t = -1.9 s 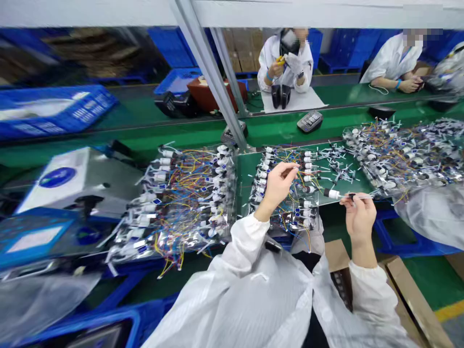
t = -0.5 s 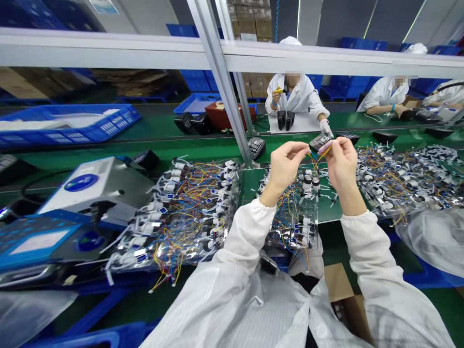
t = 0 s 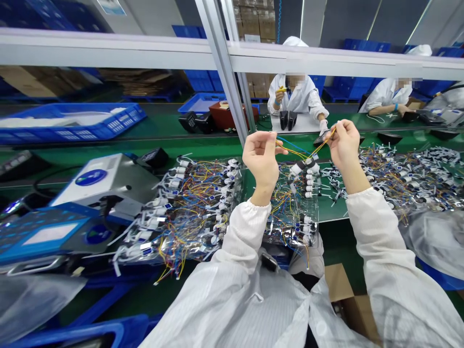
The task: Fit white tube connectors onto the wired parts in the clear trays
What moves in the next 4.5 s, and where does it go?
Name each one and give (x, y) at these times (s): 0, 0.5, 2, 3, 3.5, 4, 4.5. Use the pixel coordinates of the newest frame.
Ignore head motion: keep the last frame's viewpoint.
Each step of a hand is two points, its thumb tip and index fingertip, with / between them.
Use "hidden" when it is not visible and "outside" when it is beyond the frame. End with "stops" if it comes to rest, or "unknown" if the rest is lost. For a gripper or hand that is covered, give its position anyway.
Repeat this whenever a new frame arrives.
small white and black pump with coloured wires: (297, 168) (286, 171) (318, 232) (319, 202) (314, 206) (312, 206) (312, 210)
left hand: (273, 134)/(273, 133) (243, 145)/(241, 152) (321, 234)/(324, 227) (285, 185)/(280, 179) (294, 186)/(296, 188) (312, 198)/(310, 197) (312, 199)/(310, 198)
right hand: (339, 119)/(337, 128) (289, 118)/(294, 126) (309, 235)/(305, 232) (328, 212)/(329, 203) (329, 212)/(328, 213) (315, 199)/(317, 198) (313, 200)/(315, 197)

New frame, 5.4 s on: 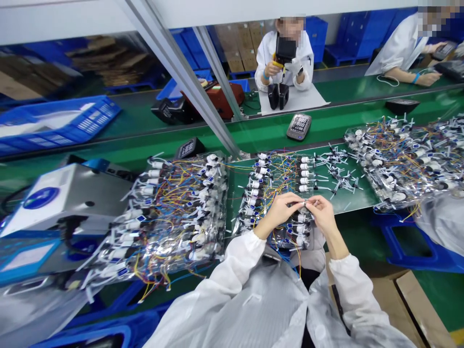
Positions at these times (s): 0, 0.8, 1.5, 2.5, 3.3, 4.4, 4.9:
small white and black pump with coloured wires: (303, 217) (302, 218) (303, 225) hidden hidden (271, 317) (333, 261)
left hand: (304, 204)/(306, 203) (301, 207)/(303, 203) (301, 212)/(306, 209) (266, 222)/(260, 205) (255, 209)/(250, 201) unknown
right hand: (306, 204)/(309, 200) (304, 207)/(307, 204) (304, 210)/(306, 209) (254, 170)/(251, 167) (259, 160)/(257, 159) (279, 290)/(275, 273) (336, 254)/(330, 234)

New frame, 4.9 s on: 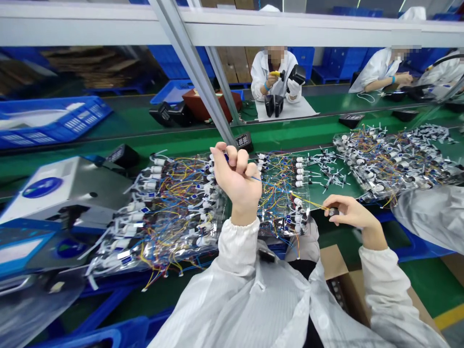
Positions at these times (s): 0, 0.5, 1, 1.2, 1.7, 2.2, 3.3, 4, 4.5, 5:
small white and black pump with coloured wires: (331, 211) (314, 189) (300, 187) (301, 188) (300, 193) (300, 193) (300, 197) (299, 191) (308, 183) (329, 183)
left hand: (211, 142)/(226, 147) (242, 151)/(241, 155) (292, 184)/(293, 180) (299, 188)/(298, 183) (297, 184)/(295, 182) (297, 184)/(296, 182) (296, 188)/(298, 185) (293, 199)/(298, 192) (280, 183)/(282, 176) (288, 187)/(289, 180)
right hand: (332, 220)/(326, 207) (312, 192)/(314, 190) (316, 196)/(319, 185) (317, 188)/(317, 188) (299, 183)/(298, 183) (298, 183)/(299, 180) (297, 188)/(299, 188) (313, 178)/(318, 179) (324, 181)/(331, 182) (354, 179)/(362, 183)

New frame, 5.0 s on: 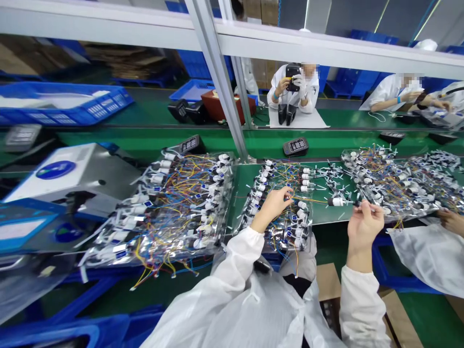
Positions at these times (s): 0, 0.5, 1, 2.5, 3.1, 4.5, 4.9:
small white and black pump with coloured wires: (336, 202) (323, 204) hidden (245, 212) (204, 239) (316, 223) (328, 213)
left hand: (292, 200)/(294, 192) (288, 195)/(290, 192) (284, 194)/(287, 186) (221, 195)/(217, 198) (209, 196)/(209, 197) (307, 203)/(303, 190) (308, 223)/(304, 219)
right hand: (363, 202)/(370, 206) (333, 192)/(336, 193) (289, 193)/(286, 193) (252, 157)/(263, 161) (244, 157)/(253, 151) (305, 223)/(306, 224) (312, 211)/(316, 214)

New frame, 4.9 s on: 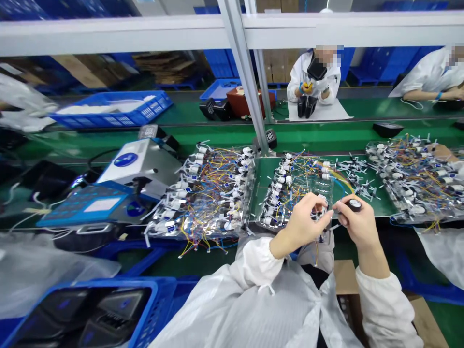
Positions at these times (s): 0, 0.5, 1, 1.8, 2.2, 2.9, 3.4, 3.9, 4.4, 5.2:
small white and black pump with coloured wires: (354, 205) (355, 195) (332, 181) (327, 190) (327, 191) (326, 191) (324, 192) (325, 192) (324, 188) (380, 177)
left hand: (333, 213)/(328, 209) (286, 170)/(284, 170) (298, 154)/(291, 151) (332, 177)/(333, 175) (331, 180)/(331, 178) (330, 180)/(331, 178) (329, 182)/(331, 181) (330, 182)/(331, 182) (317, 197)/(321, 193) (333, 180)/(332, 162)
right hand: (336, 203)/(340, 206) (344, 199)/(346, 191) (336, 184)/(337, 177) (335, 179)/(336, 179) (332, 180)/(335, 179) (333, 179)/(338, 183) (331, 182)/(334, 183) (331, 182)/(336, 187) (346, 181)/(352, 179) (424, 173)/(435, 180)

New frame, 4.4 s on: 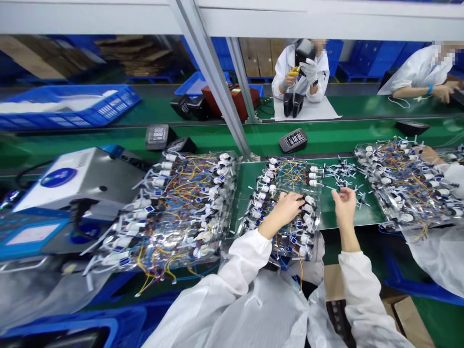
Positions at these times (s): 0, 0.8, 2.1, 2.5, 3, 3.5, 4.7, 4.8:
small white and black pump with coloured wires: (309, 200) (367, 202) (372, 200) (365, 202) (358, 189) (362, 185) (338, 157) (347, 159)
left hand: (302, 211)/(306, 205) (318, 193)/(316, 173) (364, 187)/(359, 182) (375, 185)/(375, 179) (348, 159)/(348, 157) (351, 149)/(346, 148) (334, 88)/(326, 85) (336, 96)/(330, 93)
right hand: (332, 192)/(339, 188) (419, 204)/(432, 210) (398, 194)/(405, 189) (375, 187)/(375, 184) (405, 183)/(399, 181) (410, 164)/(406, 166) (404, 114)/(402, 123) (410, 114)/(408, 124)

